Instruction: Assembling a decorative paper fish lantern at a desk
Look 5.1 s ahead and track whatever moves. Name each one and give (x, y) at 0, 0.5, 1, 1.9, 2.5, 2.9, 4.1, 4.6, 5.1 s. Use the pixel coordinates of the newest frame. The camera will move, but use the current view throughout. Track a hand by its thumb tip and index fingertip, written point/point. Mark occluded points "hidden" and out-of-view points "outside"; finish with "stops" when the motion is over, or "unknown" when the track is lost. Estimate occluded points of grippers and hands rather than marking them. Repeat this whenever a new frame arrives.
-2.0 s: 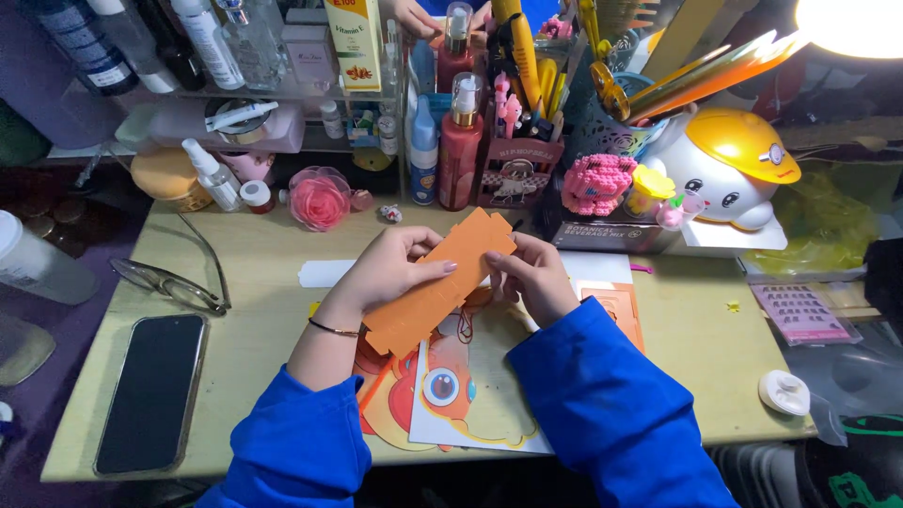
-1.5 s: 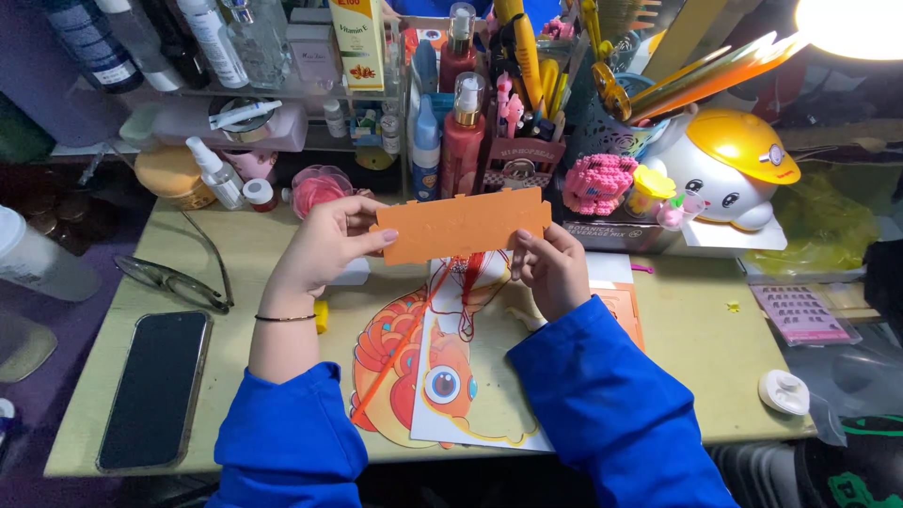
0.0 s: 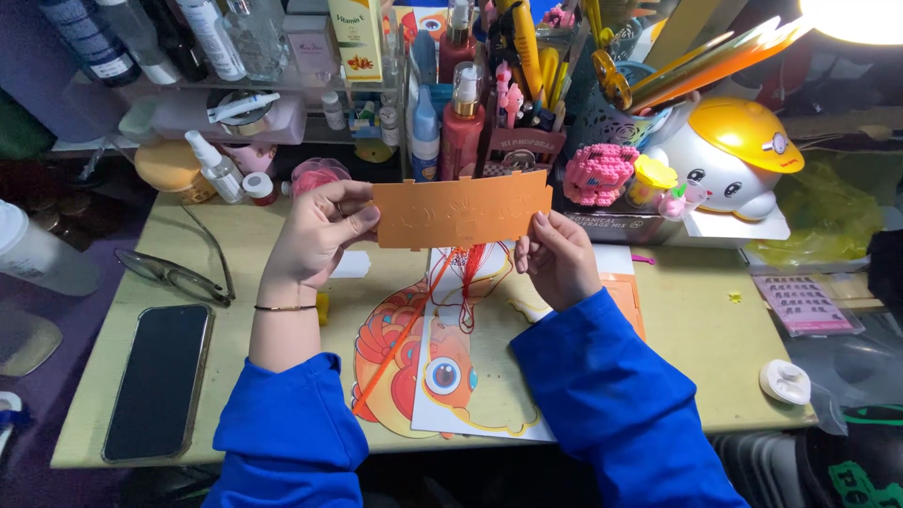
orange tabbed paper strip: (461, 210) (465, 247) (451, 241) (447, 248) (359, 302) stops
orange printed fish cutout: (412, 353) (412, 353) (412, 353) (412, 353) (412, 353) (425, 375) (420, 356) (383, 346) (304, 335)
white and orange punch-out sheet: (501, 344) (501, 344) (544, 372) (541, 372) (543, 379) (557, 380) (564, 372) (563, 363) (560, 355)
left hand: (378, 212)/(380, 195) (378, 230)/(379, 217) (368, 234)/(366, 218) (367, 240)/(367, 227) (408, 367)/(412, 321) (386, 344)/(408, 327) (408, 338)/(369, 372) (356, 318)/(330, 342) (273, 290)/(251, 312)
right hand: (535, 216)/(527, 232) (538, 266)/(546, 281) (408, 456)/(405, 403) (394, 457)/(408, 414) (412, 450)/(412, 427) (438, 468)/(423, 442) (424, 439)/(451, 449) (409, 456)/(427, 399) (463, 444)/(467, 417)

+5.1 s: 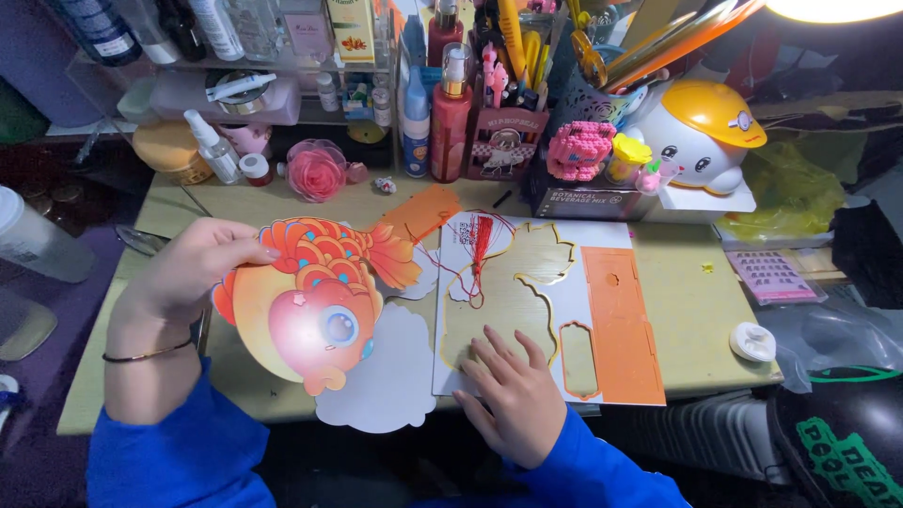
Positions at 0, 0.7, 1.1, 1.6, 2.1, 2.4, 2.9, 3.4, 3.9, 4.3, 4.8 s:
orange printed fish cutout: (308, 296) (385, 244) (438, 188) (443, 235) (437, 243) (439, 247) (439, 249) (441, 247) (440, 246) (439, 249) (454, 239)
white and orange punch-out sheet: (547, 310) (498, 306) stops
left hand: (277, 254)/(258, 274) (350, 206)/(351, 212) (394, 185)/(397, 186) (420, 223)/(410, 226) (427, 232)/(418, 231) (429, 238)/(419, 235) (431, 241)/(419, 239) (431, 239)/(417, 237) (430, 237)/(412, 236) (430, 234)/(412, 233) (425, 227)/(418, 201)
right hand: (459, 393)/(463, 370) (508, 185)/(498, 178) (503, 194)/(500, 222) (484, 267)/(490, 265) (484, 242)/(486, 245) (481, 246)/(483, 246) (480, 249)/(484, 248) (487, 249)/(486, 252) (496, 248)/(486, 252) (490, 250)/(489, 251) (489, 243)/(478, 252)

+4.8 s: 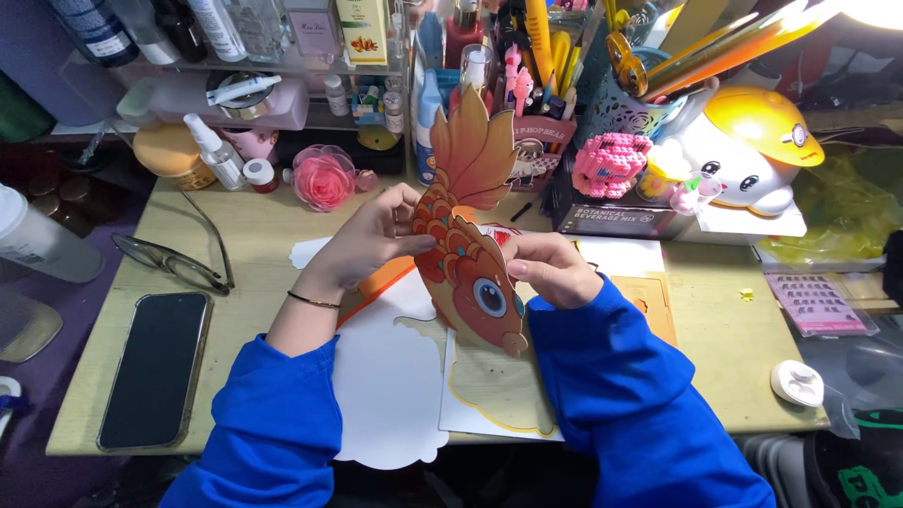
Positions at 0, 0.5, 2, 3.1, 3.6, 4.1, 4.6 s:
orange printed fish cutout: (468, 264) (429, 277) (447, 278) (452, 247) (446, 224) (452, 223) (453, 231)
left hand: (437, 245)/(430, 216) (407, 253)/(389, 247) (425, 240)/(424, 215) (415, 221)/(405, 192) (405, 201)/(391, 179) (422, 214)/(419, 184) (429, 222)/(431, 189)
right hand: (507, 268)/(495, 277) (511, 278)/(500, 272) (505, 277)/(510, 282) (531, 239)/(536, 240) (540, 206)/(524, 224) (514, 239)/(514, 232) (514, 246)/(514, 240)

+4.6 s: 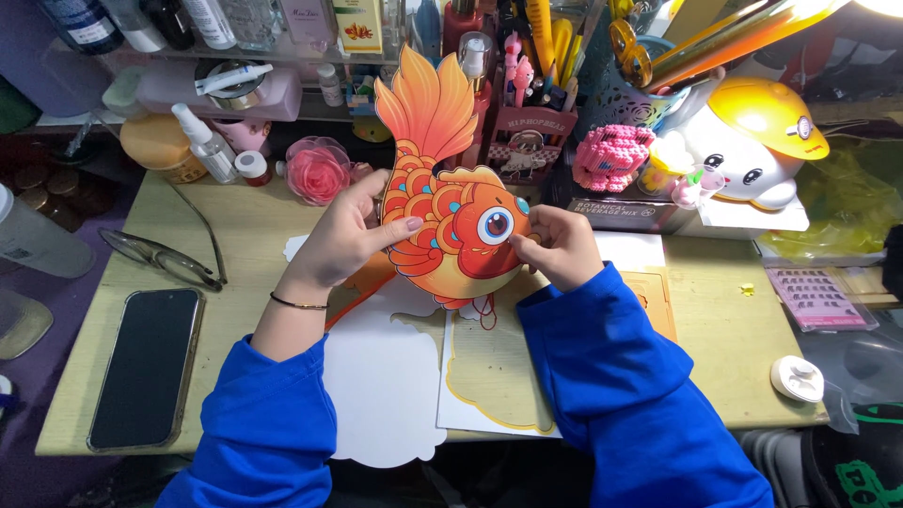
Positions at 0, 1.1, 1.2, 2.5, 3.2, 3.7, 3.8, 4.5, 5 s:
orange printed fish cutout: (451, 226) (460, 239) (459, 239) (444, 197) (450, 199) (456, 202) (456, 202) (444, 196) (454, 206)
left hand: (427, 217)/(429, 183) (422, 221)/(427, 181) (420, 222)/(425, 183) (406, 203)/(395, 158) (439, 217)/(431, 184) (432, 232)/(435, 211) (437, 232)/(440, 217) (406, 224)/(408, 204) (387, 238)/(391, 215)
right hand: (513, 240)/(513, 234) (527, 259)/(509, 260) (526, 257)/(509, 259) (523, 238)/(528, 234) (507, 236)/(505, 225) (513, 233)/(512, 226) (513, 233)/(512, 227) (536, 242)/(513, 230) (522, 242)/(510, 233)

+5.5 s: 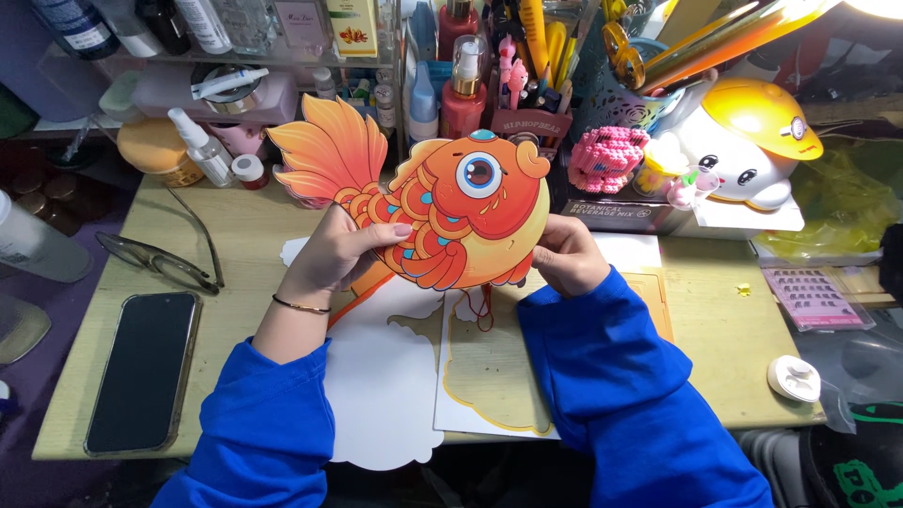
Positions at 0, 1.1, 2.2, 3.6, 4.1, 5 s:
orange printed fish cutout: (451, 207) (453, 208) (431, 185) (377, 148) (366, 146) (398, 161)
thin orange stick: (372, 289) (372, 289) (372, 289) (372, 289) (414, 271) (359, 298)
left hand: (398, 234)/(403, 204) (397, 239)/(401, 213) (380, 220)/(382, 196) (333, 192)/(318, 140) (325, 180)/(307, 128) (359, 194)/(351, 145)
right hand: (519, 250)/(508, 241) (519, 248)/(509, 235) (511, 241)/(515, 238) (388, 288)/(391, 295) (422, 264)/(424, 263) (695, 288)/(685, 264)

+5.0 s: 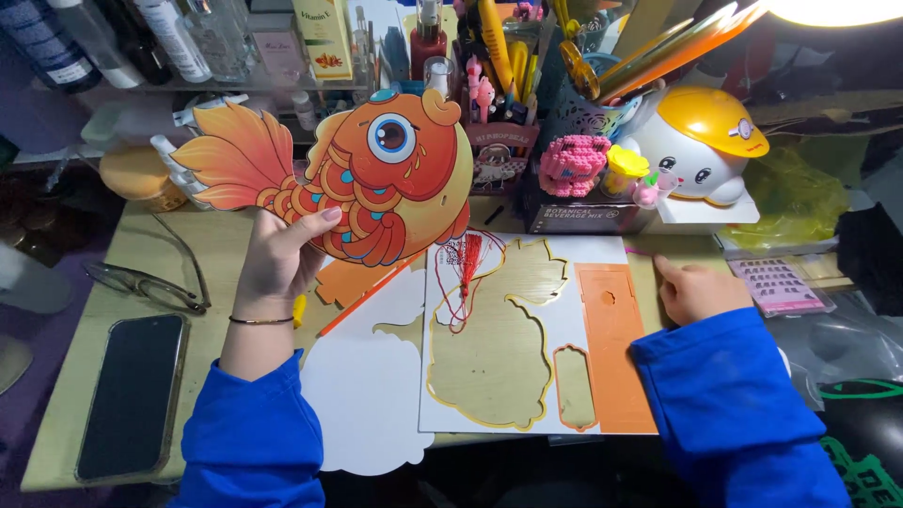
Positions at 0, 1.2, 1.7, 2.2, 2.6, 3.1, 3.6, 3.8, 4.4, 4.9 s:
orange printed fish cutout: (374, 176) (379, 180) (392, 185) (409, 191) (410, 219) (424, 247) (423, 261) stops
pink plastic sculpting tool: hidden (653, 281) (651, 296) (571, 196) (533, 213) (531, 211) (497, 248) (488, 251) (486, 251) (533, 229)
pink plastic sculpting tool: (636, 253) (655, 258) stops
left hand: (338, 208)/(329, 164) (344, 214)/(342, 193) (351, 218)/(348, 186) (371, 221)/(374, 193) (404, 222)/(391, 194) (409, 230)/(408, 218) (421, 243)/(421, 248) (422, 246)/(422, 253) (425, 250)/(416, 263) (423, 247)/(416, 258)
right hand: (665, 282)/(655, 261) (677, 271)/(667, 264) (626, 297)/(616, 297) (552, 186)/(543, 176) (508, 209)/(511, 201) (497, 207)/(503, 201) (462, 238)/(457, 235) (462, 245)/(452, 240) (463, 243)/(456, 240) (491, 229)/(488, 223)

